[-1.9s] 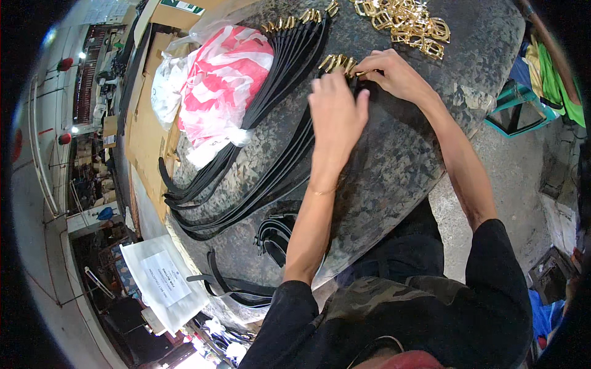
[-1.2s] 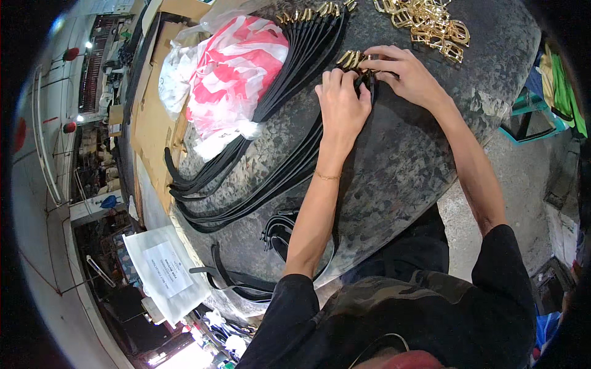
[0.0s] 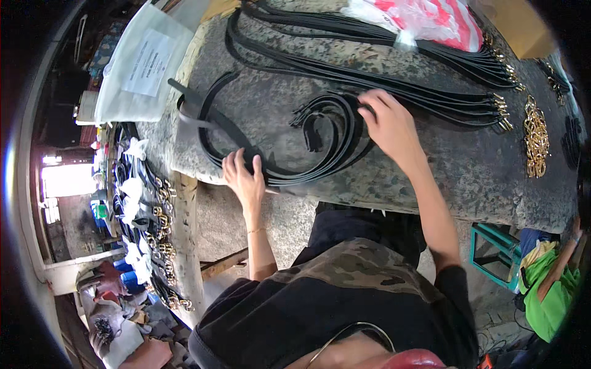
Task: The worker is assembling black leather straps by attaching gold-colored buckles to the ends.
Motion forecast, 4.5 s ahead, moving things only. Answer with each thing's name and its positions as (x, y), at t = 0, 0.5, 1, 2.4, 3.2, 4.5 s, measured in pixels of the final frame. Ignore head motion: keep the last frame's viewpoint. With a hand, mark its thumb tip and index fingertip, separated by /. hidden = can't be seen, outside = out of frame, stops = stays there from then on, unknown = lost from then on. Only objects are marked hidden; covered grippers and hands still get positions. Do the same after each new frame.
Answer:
black leather strap: (309, 183) (413, 185) (434, 183) (409, 215) (410, 221) (426, 215)
left hand: (257, 157)/(241, 150) (414, 183)/(412, 161) (424, 202)/(447, 172) (420, 195)/(417, 227) (414, 201)/(409, 236) (414, 212)/(407, 225)
right hand: (366, 111)/(365, 99) (430, 174)/(441, 136) (463, 163)/(458, 161) (463, 171)/(457, 164) (450, 199)/(448, 186) (458, 205)/(442, 201)

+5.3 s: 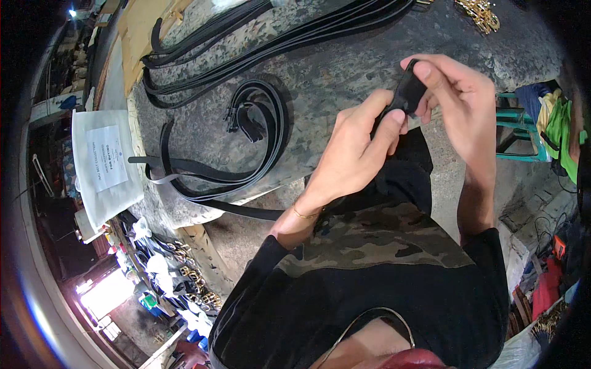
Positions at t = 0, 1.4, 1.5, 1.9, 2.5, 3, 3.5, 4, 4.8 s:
black leather strap: (403, 100) outside outside (394, 53) (368, 74) (319, 46) (346, 64) (345, 64) (389, 74)
gold buckle: hidden hidden (492, 34) (424, 65) (398, 74) (376, 55) (397, 66) (394, 69) (400, 51)
left hand: (402, 119)/(399, 114) outside outside/(297, 6) (421, 72)/(387, 62) (392, 75)/(371, 69) (344, 54)/(339, 47) (368, 72)/(356, 66) (367, 65)/(358, 60) (383, 77)/(383, 56)
right hand: (418, 71)/(406, 65) (490, 36)/(493, 34) (493, 32)/(495, 32) (429, 56)/(428, 49) (396, 67)/(395, 62) (385, 46)/(370, 33) (397, 59)/(393, 45) (392, 74)/(387, 43) (390, 66)/(383, 45)

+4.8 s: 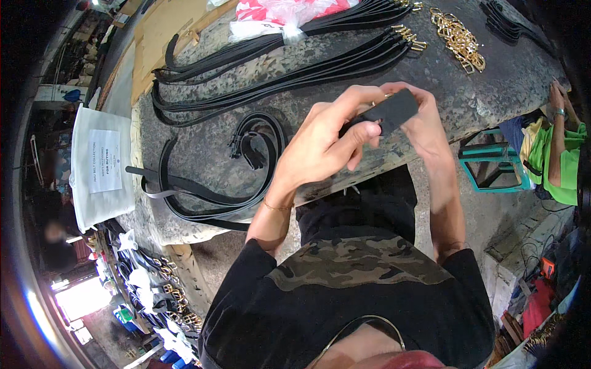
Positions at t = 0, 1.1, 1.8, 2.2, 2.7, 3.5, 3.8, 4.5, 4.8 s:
black leather strap: (380, 116) (383, 133) (370, 154) (358, 143) (352, 137) (353, 148) (346, 157) (280, 172) (280, 170)
gold buckle: (392, 96) (398, 152) (381, 146) (390, 126) (380, 124) (388, 131) (396, 129) (393, 142) (395, 133)
left hand: (375, 119)/(377, 101) (365, 165)/(388, 158) (368, 166)/(386, 162) (367, 158)/(371, 127) (370, 137)/(364, 90) (367, 149)/(359, 158) (350, 170)/(334, 135) (351, 167)/(342, 143) (355, 164)/(344, 140)
right hand: (382, 109)/(378, 91) (410, 117)/(382, 116) (396, 137)/(388, 134) (384, 139)/(386, 120) (384, 137)/(376, 117) (375, 142)/(376, 136) (379, 137)/(385, 130) (370, 146)/(366, 128) (371, 141)/(369, 134)

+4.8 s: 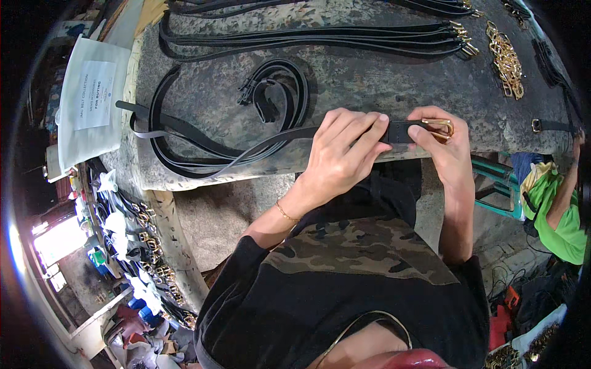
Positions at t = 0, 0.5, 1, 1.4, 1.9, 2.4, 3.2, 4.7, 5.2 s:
black leather strap: (300, 133) (298, 135) (313, 129) (303, 133) (301, 128) (304, 129) (300, 131) (230, 136) (321, 70)
gold buckle: (437, 129) (443, 133) (445, 128) (442, 127) (440, 112) (436, 121) (436, 127) (489, 91) (466, 54)
left hand: (385, 147)/(385, 119) (389, 149)/(391, 122) (403, 144)/(407, 119) (403, 145)/(406, 115) (402, 133)/(399, 99) (403, 138)/(402, 107) (399, 146)/(406, 113) (99, 167)/(75, 169) (171, 91)/(158, 82)
right hand: (410, 129)/(408, 120) (418, 132)/(416, 118) (417, 126)/(415, 115) (414, 126)/(413, 115) (431, 107)/(424, 104) (425, 114)/(421, 112) (424, 130)/(429, 108) (486, 97)/(485, 88) (467, 67)/(466, 57)

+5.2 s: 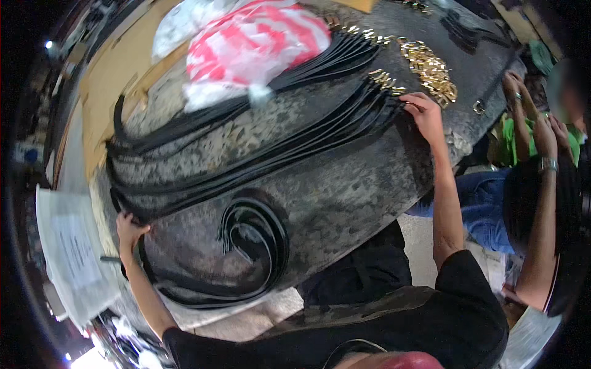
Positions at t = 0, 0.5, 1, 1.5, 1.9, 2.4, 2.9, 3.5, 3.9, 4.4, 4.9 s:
black leather strap: (277, 166) (267, 168) (259, 155) stops
black leather strap: hidden hidden (281, 220) (281, 220) (333, 222) (394, 209) (410, 219) (397, 228) (400, 236) (406, 250) (406, 247)
left hand: (149, 228)/(133, 220) (134, 218)/(120, 215) (304, 243)/(279, 232) (299, 249)/(294, 253) (299, 250)/(292, 252) (392, 231)/(373, 197) (409, 201)/(415, 224) (386, 227)/(402, 233) (386, 236)/(400, 241) (391, 257)/(403, 259) (392, 256)/(402, 260)
right hand: (407, 107)/(404, 98) (408, 97)/(414, 92) (254, 190)/(255, 179) (300, 192)/(302, 184) (294, 182)/(278, 181) (411, 198)/(407, 168) (415, 208)/(419, 203) (411, 210)/(414, 183) (443, 190)/(425, 186) (438, 221)/(429, 212) (426, 237)/(425, 212)

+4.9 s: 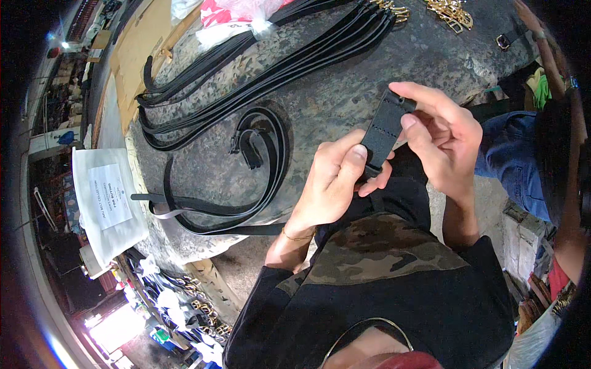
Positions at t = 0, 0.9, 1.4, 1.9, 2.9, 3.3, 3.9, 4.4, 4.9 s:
black leather strap: (382, 135) (384, 132) (371, 101) (355, 103) (343, 92) (342, 90) (338, 87) (315, 96) (340, 93)
gold buckle: hidden hidden hidden (459, 26) (370, 73) (368, 77) (372, 86) (350, 84) (372, 92)
left hand: (362, 142)/(385, 157) (367, 144)/(384, 160) (368, 100)/(382, 93) (361, 94)/(369, 89) (365, 94)/(356, 82) (361, 93)/(355, 87) (360, 86)/(356, 72) (340, 87)/(322, 67) (356, 100)/(343, 92)
right hand: (407, 123)/(395, 86) (382, 137)/(362, 106) (402, 91)/(384, 62) (446, 27)/(460, 32) (371, 92)/(376, 77) (373, 98)/(370, 85) (407, 95)/(395, 90) (376, 100)/(379, 92) (373, 100)/(377, 88)

